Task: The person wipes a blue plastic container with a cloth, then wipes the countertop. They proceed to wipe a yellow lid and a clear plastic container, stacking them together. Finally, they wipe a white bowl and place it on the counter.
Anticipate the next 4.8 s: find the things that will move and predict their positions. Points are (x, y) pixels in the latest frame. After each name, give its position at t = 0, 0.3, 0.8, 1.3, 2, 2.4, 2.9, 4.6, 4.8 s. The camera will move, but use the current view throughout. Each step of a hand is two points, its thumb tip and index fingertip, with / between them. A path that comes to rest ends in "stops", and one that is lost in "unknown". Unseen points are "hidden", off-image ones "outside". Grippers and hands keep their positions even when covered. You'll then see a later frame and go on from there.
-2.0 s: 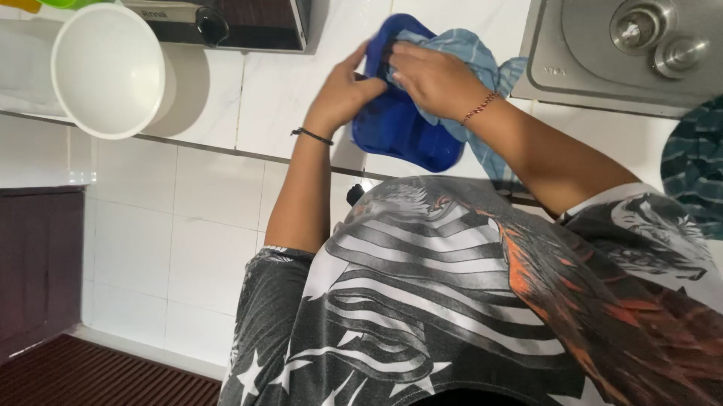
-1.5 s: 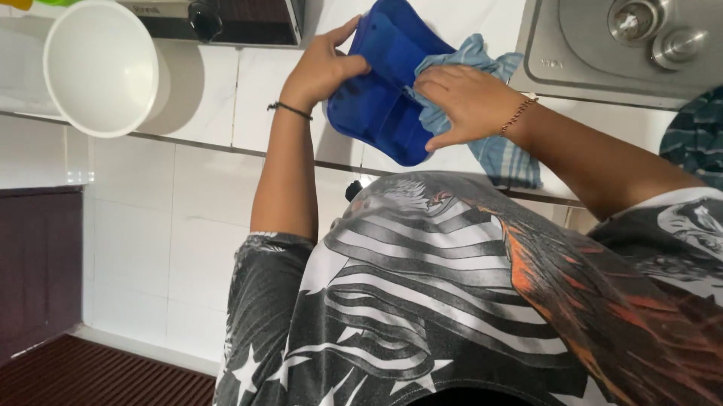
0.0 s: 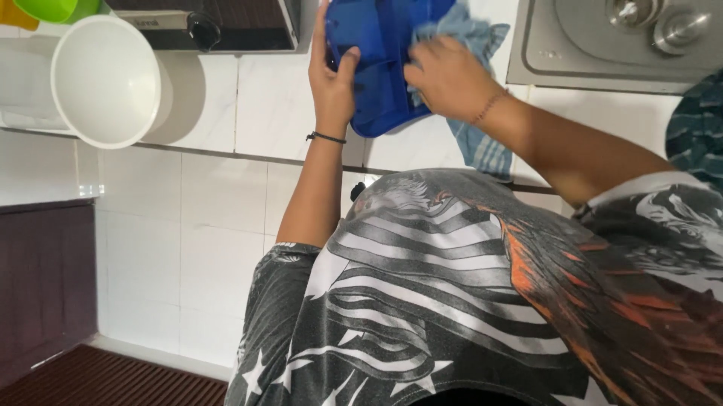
blue divided plastic container: (384, 56) (391, 52) (404, 48) (379, 57) (381, 38) (369, 17) outside outside outside
light blue striped cloth: (472, 73) (463, 103) (417, 53) (423, 77) (438, 80) (426, 44) (443, 22) outside outside
left hand: (355, 54)/(324, 3) (359, 43)/(324, 6) (357, 49)/(332, 15) (351, 51)/(329, 21) (336, 48)/(313, 20) (353, 76)/(339, 70) outside outside outside
right hand: (420, 77)/(415, 71) (440, 84)/(426, 70) (355, 113)/(361, 39) (439, 15)/(431, 12) (376, 127)/(383, 93) (413, 58)/(426, 47) (435, 31)/outside outside (338, 35)/outside

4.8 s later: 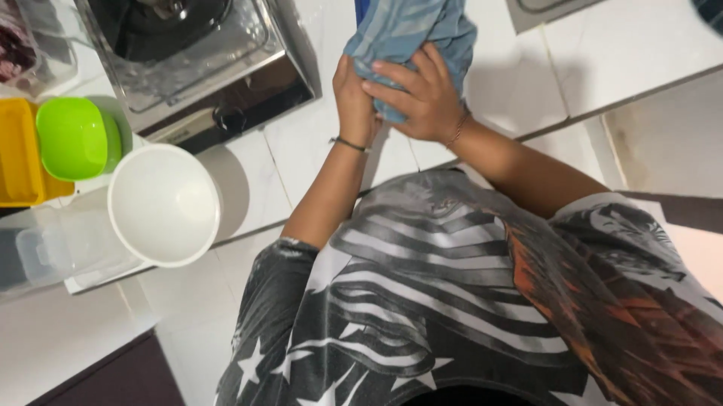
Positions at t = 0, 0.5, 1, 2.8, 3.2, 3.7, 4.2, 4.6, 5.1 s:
blue divided plastic container: (367, 23) (355, 47) (401, 75) (503, 74) (486, 75) (459, 85) (457, 81) (442, 84) (439, 86)
light blue striped cloth: (412, 39) (429, 57) (462, 90) (556, 37) (587, 44) (518, 101) (506, 97) (540, 52) (551, 53)
left hand: (353, 54)/(369, 47) (326, 63)/(350, 59) (360, 89)/(374, 107) (440, 85)/(445, 104) (439, 88)/(443, 106) (419, 100)/(425, 122) (397, 114)/(415, 125) (388, 112)/(408, 98) (380, 112)/(402, 97)
right hand: (379, 114)/(369, 86) (366, 102)/(370, 45) (427, 30)/(431, 10) outside (568, 24)/(558, 35) (489, 45)/(487, 21) (490, 40)/(483, 20) (457, 46)/(470, 1) (467, 51)/(479, 7)

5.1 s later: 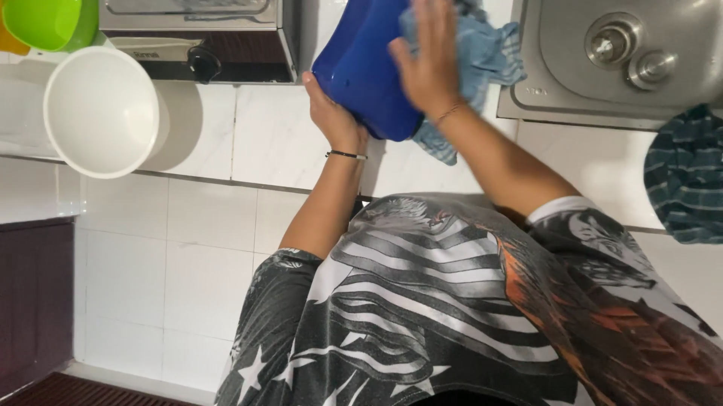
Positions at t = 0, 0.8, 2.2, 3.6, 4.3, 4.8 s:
blue divided plastic container: (371, 68) (330, 63) (362, 71) (362, 66) (412, 34) (348, 43)
light blue striped cloth: (474, 68) (441, 98) (400, 77) hidden (498, 39) (502, 53)
left hand: (302, 77)/(333, 68) (262, 75)/(290, 63) (359, 136)/(351, 123) (363, 123)/(357, 118) (386, 107)/(378, 101) (336, 123)/(320, 126)
right hand: (400, 39)/outside (405, 162)/(393, 139) (385, 66)/(401, 43) unknown

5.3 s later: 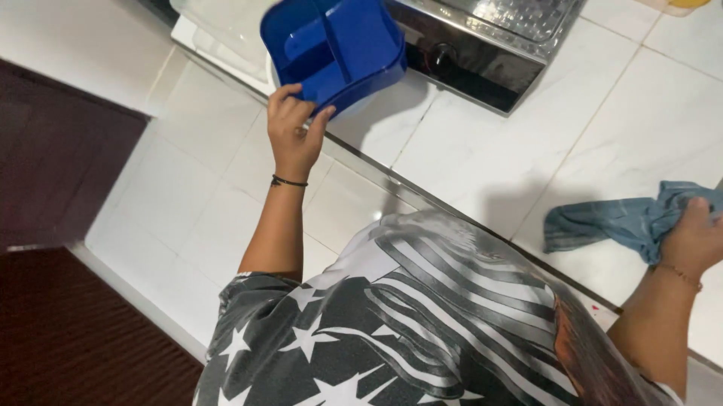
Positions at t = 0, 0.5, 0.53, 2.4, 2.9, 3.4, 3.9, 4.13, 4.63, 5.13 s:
blue divided plastic container: (333, 51) (331, 46) (335, 46) (325, 10) stops
light blue striped cloth: (633, 220) (617, 218) (618, 218) (651, 163) (651, 163) (651, 163) (651, 163) (651, 163) (651, 163) (686, 165)
yellow lid stacked with a clear lid: (685, 5) (685, 5) (685, 5) (685, 5) outside outside (613, 77) (594, 100) (514, 45) (514, 45)
clear rectangular plastic lid: hidden hidden hidden hidden hidden hidden (611, 80) (598, 101) (665, 80) (529, 125)
left hand: (333, 109)/(319, 112) (325, 107)/(310, 88) (326, 107)/(311, 86) (524, 129)/(525, 114) (522, 124)/(524, 111) (521, 120)/(524, 109) (520, 131)/(520, 123) (518, 139)/(517, 131) (496, 142)/(502, 132) (489, 122)/(488, 101)
right hand: (692, 210)/(688, 202) (667, 214)/(677, 227) (666, 213)/(676, 225) unknown

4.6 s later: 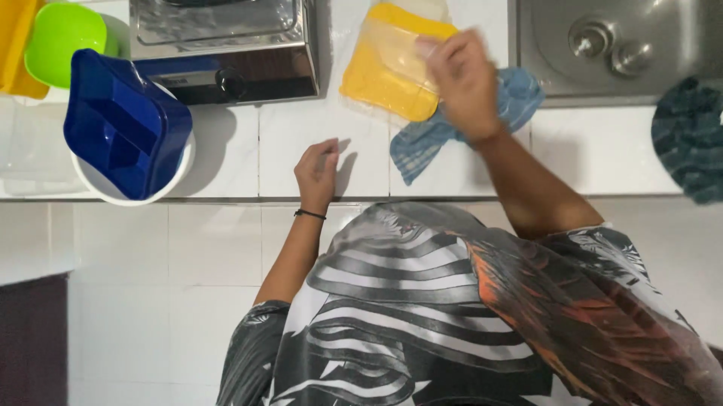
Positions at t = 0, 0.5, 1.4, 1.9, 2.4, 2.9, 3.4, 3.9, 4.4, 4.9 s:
light blue striped cloth: (463, 124) (491, 93) hidden hidden (427, 122) (426, 115) (443, 120) (457, 110) (510, 112) (525, 122)
clear rectangular plastic lid: (409, 47) (353, 123) (387, 122) (378, 131) (368, 132) (361, 118) (362, 115) (370, 113) (377, 131) (396, 118)
left hand: (334, 155)/(334, 142) (314, 143)/(307, 121) (350, 138)/(343, 114) (365, 150)/(348, 118) (355, 167)/(361, 147) (341, 156)/(347, 137) (341, 159)/(349, 140) (344, 161)/(352, 141) (344, 167)/(346, 161) (366, 148)/(360, 144)
right hand: (428, 65)/(438, 62) (440, 114)/(444, 89) unknown

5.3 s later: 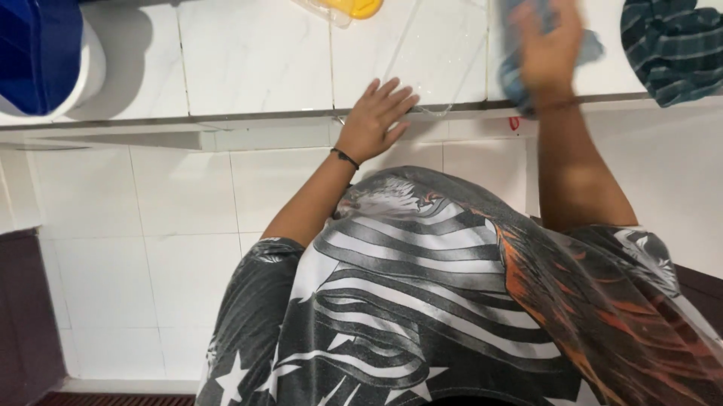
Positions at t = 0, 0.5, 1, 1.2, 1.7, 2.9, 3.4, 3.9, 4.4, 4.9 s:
light blue striped cloth: (540, 51) (532, 42) (537, 52) (510, 63) (513, 53) (498, 57) (504, 7) outside (571, 0) (557, 17)
clear rectangular plastic lid: (436, 56) (432, 63) (431, 67) (422, 62) (416, 70) (408, 35) (411, 10) (414, 15) (458, 20) (455, 18)
left hand: (405, 121)/(416, 94) (404, 124)/(413, 101) (399, 119)/(410, 100) (398, 117)/(408, 98) (395, 117)/(403, 98) (388, 89)/(387, 48) (379, 64)/(396, 50) (387, 62)/(394, 40) (434, 73)/(438, 36) (440, 83)/(441, 54)
right hand: (519, 17)/(529, 9) (436, 29)/(437, 12) (433, 32)/(438, 18) (425, 84)/(421, 68) (408, 59)/(404, 43) outside outside outside outside (434, 35)/(434, 16)

